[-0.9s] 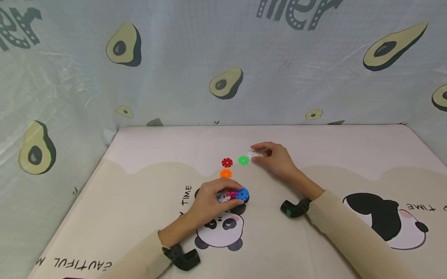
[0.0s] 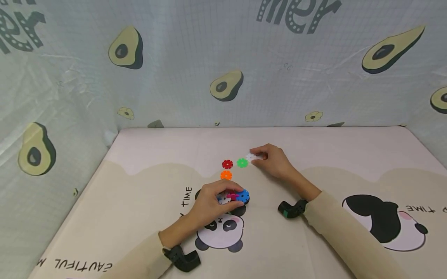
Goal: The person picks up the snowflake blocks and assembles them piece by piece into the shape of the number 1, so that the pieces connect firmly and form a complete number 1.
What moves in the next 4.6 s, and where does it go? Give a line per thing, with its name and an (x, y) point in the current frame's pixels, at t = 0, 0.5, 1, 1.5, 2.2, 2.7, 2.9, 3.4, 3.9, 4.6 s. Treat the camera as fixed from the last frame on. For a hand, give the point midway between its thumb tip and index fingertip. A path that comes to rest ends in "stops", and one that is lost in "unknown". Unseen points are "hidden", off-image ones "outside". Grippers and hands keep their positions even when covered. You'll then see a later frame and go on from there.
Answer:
white snowflake block: (251, 157) (252, 157) (254, 157) (253, 166) (252, 186) (251, 190) (250, 191) (249, 194) stops
right hand: (249, 157) (249, 157) (253, 155) (253, 166) (252, 184) (251, 188) (251, 189) (250, 192) (249, 193) (248, 195)

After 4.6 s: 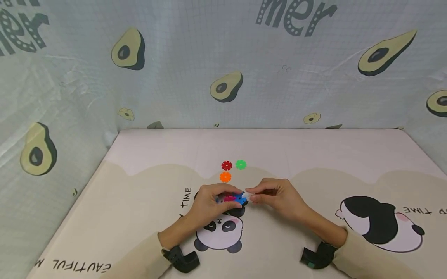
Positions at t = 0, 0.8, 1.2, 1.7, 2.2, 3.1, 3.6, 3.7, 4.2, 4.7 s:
orange snowflake block: (226, 177) (226, 177) (226, 177) (226, 177) (226, 177) (226, 178) (230, 178) (231, 178) (236, 177) (248, 176)
right hand: (247, 195) (248, 191) (248, 191) (242, 180) (230, 174) (224, 179) (226, 178) (226, 178) (232, 175) (244, 175)

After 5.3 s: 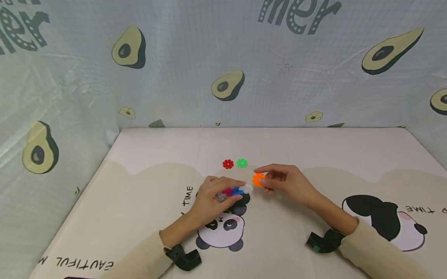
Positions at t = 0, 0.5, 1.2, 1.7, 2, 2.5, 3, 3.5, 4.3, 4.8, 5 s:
white snowflake block: (247, 188) (246, 187) (246, 188) (247, 191) (247, 191) (246, 192) (245, 194) (245, 188) (238, 190) stops
orange snowflake block: (259, 180) (257, 184) (257, 186) (256, 189) (256, 191) (256, 191) (254, 193) (254, 189) (248, 192) stops
right hand: (256, 178) (255, 181) (253, 186) (253, 190) (252, 191) (251, 193) (250, 194) (251, 187) (247, 187) stops

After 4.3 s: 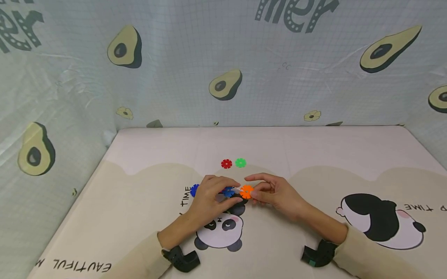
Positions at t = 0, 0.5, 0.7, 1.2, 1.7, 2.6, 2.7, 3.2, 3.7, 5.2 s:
right hand: (245, 187) (245, 187) (244, 188) (243, 188) (243, 188) (241, 163) (239, 163) (237, 163) (240, 163) (244, 165)

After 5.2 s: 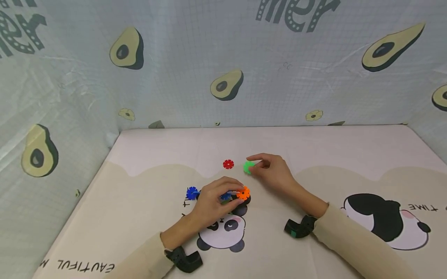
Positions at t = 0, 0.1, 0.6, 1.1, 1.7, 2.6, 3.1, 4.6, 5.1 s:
green snowflake block: (249, 167) (250, 169) (256, 181) (255, 186) (254, 187) (251, 190) (251, 192) (248, 190) (248, 189)
right hand: (246, 165) (247, 168) (252, 179) (252, 185) (253, 186) (250, 190) (250, 192) (249, 191) (249, 185)

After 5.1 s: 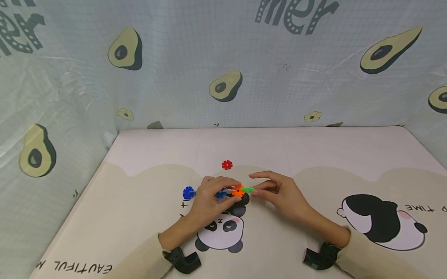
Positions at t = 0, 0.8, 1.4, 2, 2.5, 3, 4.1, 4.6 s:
right hand: (249, 186) (247, 182) (240, 172) (227, 168) (226, 169) (224, 167) (225, 165) (228, 169)

